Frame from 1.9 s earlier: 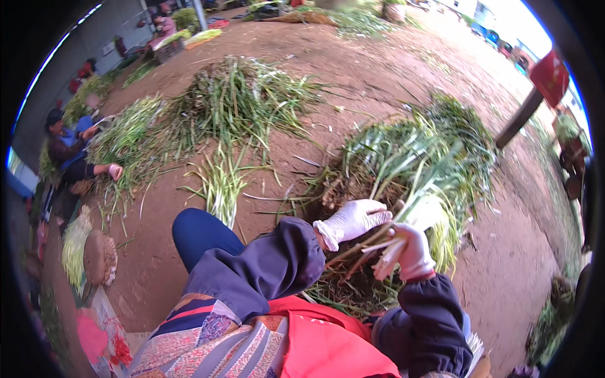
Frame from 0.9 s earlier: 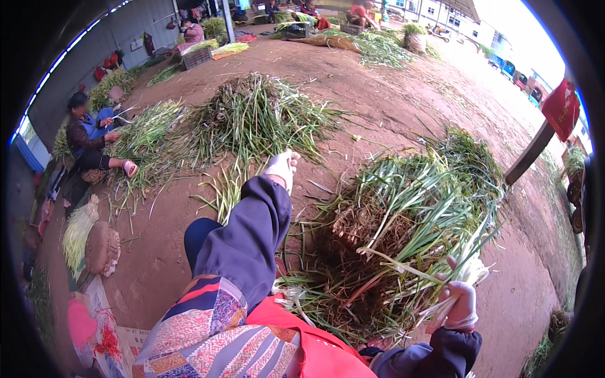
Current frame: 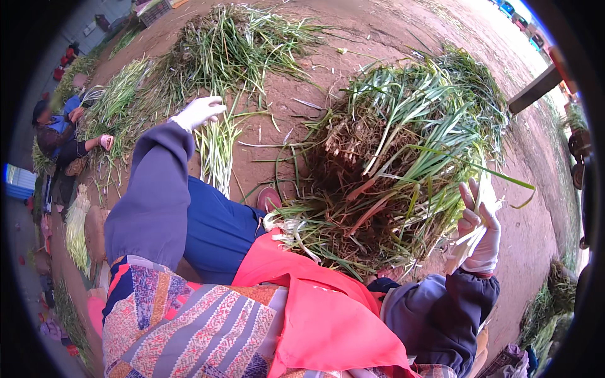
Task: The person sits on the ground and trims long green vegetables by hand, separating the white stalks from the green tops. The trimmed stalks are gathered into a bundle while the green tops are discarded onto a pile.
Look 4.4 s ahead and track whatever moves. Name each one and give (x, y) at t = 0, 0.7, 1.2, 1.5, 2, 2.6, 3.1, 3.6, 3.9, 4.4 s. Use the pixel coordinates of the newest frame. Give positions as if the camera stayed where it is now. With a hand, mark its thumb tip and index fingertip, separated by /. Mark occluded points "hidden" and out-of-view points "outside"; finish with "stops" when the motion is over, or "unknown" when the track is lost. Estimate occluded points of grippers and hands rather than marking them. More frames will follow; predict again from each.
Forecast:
bundle of trimmed white stalks: (480, 215) (521, 245) (500, 233) (498, 221) (470, 205) (445, 186) (439, 168) (430, 167) (428, 171) (459, 172)
long green leafy stalk: hidden (403, 177) (414, 162) (401, 156) (400, 177) (393, 168) (404, 157) (393, 149) (403, 149) (421, 190)
left hand: (225, 111)/(224, 103) (397, 168)/(394, 168) (418, 167)/(413, 164) (407, 152)/(405, 154) (402, 180)/(401, 179) (389, 180)/(389, 174) (408, 164)/(402, 152) (408, 150)/(412, 145) (411, 145)/(419, 145) (302, 240)/(299, 239)
right hand: (484, 201)/(472, 181) (538, 241)/(541, 211) (525, 223)/(522, 197) (516, 212)/(513, 187) (479, 193)/(474, 170) (435, 182)/(435, 159) (405, 177)/(401, 175) (400, 171)/(397, 170) (403, 179)/(400, 163) (445, 166)/(438, 158)

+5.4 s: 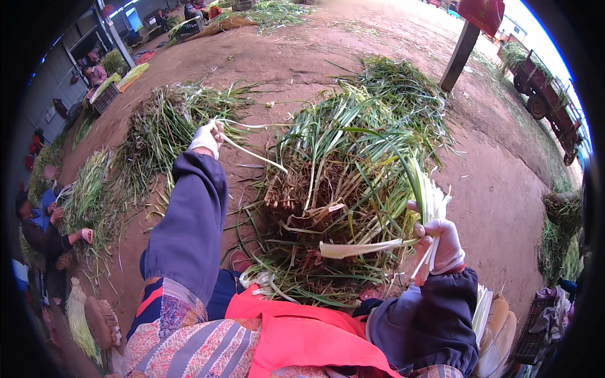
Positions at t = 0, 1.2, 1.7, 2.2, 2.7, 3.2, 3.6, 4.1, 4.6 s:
bundle of trimmed white stalks: (432, 213) (367, 237) (368, 232) (369, 230) (370, 231) (368, 234) (477, 200) (423, 189) (383, 189)
long pale leaf with green tip: hidden (319, 187) (319, 182) (324, 194) (315, 186) (296, 174) (469, 97) hidden hidden
long green leafy stalk: hidden hidden hidden hidden hidden hidden hidden (322, 156) (324, 188)
left hand: (217, 117)/(224, 119) (277, 170)/(275, 175) (299, 169)/(297, 161) (317, 189)/(313, 185) (316, 153)/(309, 159) (281, 130)/(282, 132) (255, 161)/(254, 161) (313, 156)/(309, 161) (323, 191)/(321, 192)
right hand: (423, 226)/(408, 204) (347, 249)/(345, 249) (348, 248)/(344, 248) (346, 250)/(342, 251) (347, 250)/(343, 256) (352, 254)/(341, 244) (497, 186)/(484, 160) (428, 169)/(426, 164) (368, 183)/(364, 176)

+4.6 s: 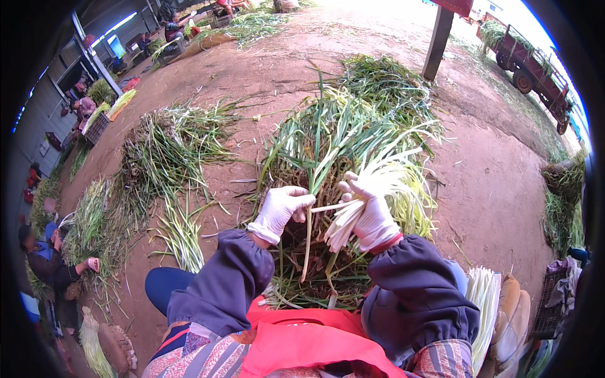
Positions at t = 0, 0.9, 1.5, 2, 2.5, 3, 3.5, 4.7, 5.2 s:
bundle of trimmed white stalks: (371, 187) (372, 182) (358, 192) (376, 210) (333, 205) (363, 190) (361, 194) (345, 207) (349, 217)
long green leafy stalk: (313, 194) (328, 209) (311, 193) (353, 239) (296, 216) (324, 205) (328, 201) hidden hidden
thin pale green shoot: hidden hidden hidden hidden hidden hidden hidden (200, 150) (136, 204)
left hand: (311, 197)/(311, 198) (278, 254)/(281, 253) (308, 186)/(311, 189) (164, 155)/(171, 157) (289, 171)/(295, 178) (295, 241)/(302, 236) (251, 248)/(254, 244) (178, 188)/(186, 188) (141, 235)/(141, 231)
right hand: (354, 183)/(350, 177) (354, 183)/(352, 185) (334, 208)/(331, 206) (367, 228)/(358, 209) (325, 215)/(311, 196) (358, 179)/(343, 162) (358, 180)/(341, 161) (333, 226)/(323, 217) (342, 230)/(329, 216)

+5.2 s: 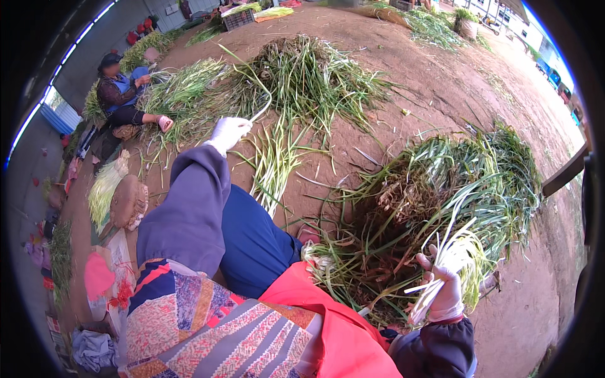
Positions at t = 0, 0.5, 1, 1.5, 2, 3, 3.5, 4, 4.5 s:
bundle of trimmed white stalks: (449, 263) (449, 266) (455, 260) (463, 274) (511, 291) (499, 293) (476, 265) (457, 262) (461, 262)
thin pale green shoot: (265, 102) (268, 170) hidden hidden hidden hidden hidden hidden hidden
long green leafy stalk: hidden hidden hidden hidden hidden (443, 210) (437, 239) (428, 260) (431, 251)
left hand: (248, 132)/(249, 128) (254, 175)/(252, 166) (356, 250)/(349, 248) (364, 280)/(355, 277) (352, 302)/(351, 297) (428, 217)/(416, 214) (423, 250)/(418, 251) (402, 280)/(399, 275) (439, 247)/(436, 249)
right hand: (439, 269)/(433, 248) (440, 270)/(434, 250) (446, 263)/(434, 247) (459, 276)/(452, 253) (524, 288)/(528, 267) (523, 281)/(522, 264) (476, 253)/(473, 247) (436, 258)/(438, 257) (437, 260)/(432, 258)

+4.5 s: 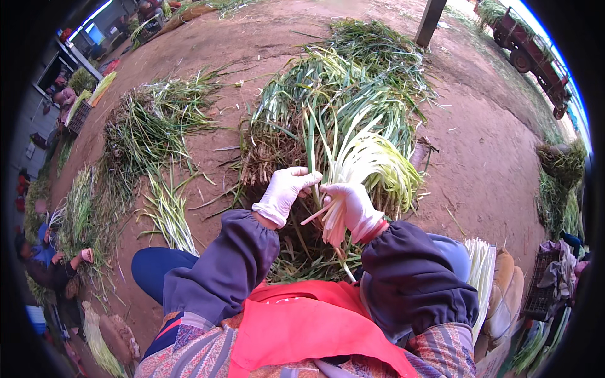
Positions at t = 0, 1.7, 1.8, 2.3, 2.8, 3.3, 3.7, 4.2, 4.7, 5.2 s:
bundle of trimmed white stalks: (354, 168) (359, 167) (360, 162) (372, 161) (366, 160) (391, 166) (438, 161) (468, 174) (465, 175) (479, 176)
long green leafy stalk: (316, 184) (321, 202) (321, 203) (327, 192) (336, 175) (366, 139) hidden hidden hidden hidden
thin pale green shoot: hidden hidden hidden hidden hidden (135, 126) (140, 200) (179, 219) hidden hidden
left hand: (318, 175)/(319, 178) (301, 216)/(296, 221) (296, 220)/(292, 223) (270, 230)/(269, 231) (305, 185)/(309, 165) (117, 156)/(125, 155) (147, 226)/(148, 222) (325, 277)/(326, 267) (332, 129)/(324, 129) (366, 162)/(363, 135)
right hand: (328, 187)/(324, 188) (342, 181)/(340, 150) (344, 178)/(341, 147) (361, 162)/(353, 158) (361, 146)/(351, 129) (391, 151)/(369, 138) (446, 137)/(425, 121) (491, 163)/(482, 143) (486, 156)/(477, 137) (512, 166)/(504, 150)

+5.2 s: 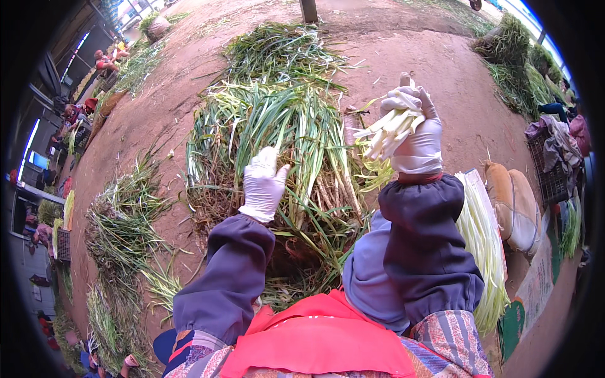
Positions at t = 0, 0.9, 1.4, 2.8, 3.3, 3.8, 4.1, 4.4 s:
bundle of trimmed white stalks: (395, 123) (379, 120) (383, 119) (293, 185) (297, 181) (290, 177) (300, 162) (295, 177)
handful of loose green leaves: (312, 236) (318, 211) (186, 163) hidden hidden hidden hidden hidden
long green leafy stalk: hidden hidden hidden (263, 213) (254, 234) (262, 232) (278, 237) (286, 228)
left hand: (291, 172)/(273, 151) (325, 195)/(315, 194) (163, 131)/(166, 123) (264, 211)/(267, 211) (254, 237)/(261, 234) (253, 198)/(262, 187) (273, 286)/(275, 281) (260, 240)/(261, 230)
right hand: (427, 88)/(408, 77) (408, 87)/(387, 77) (410, 86)/(392, 76) (281, 215)/(281, 211) (283, 200)/(273, 185) (280, 194)/(272, 183) (289, 179)/(283, 168) (288, 195)/(279, 185)

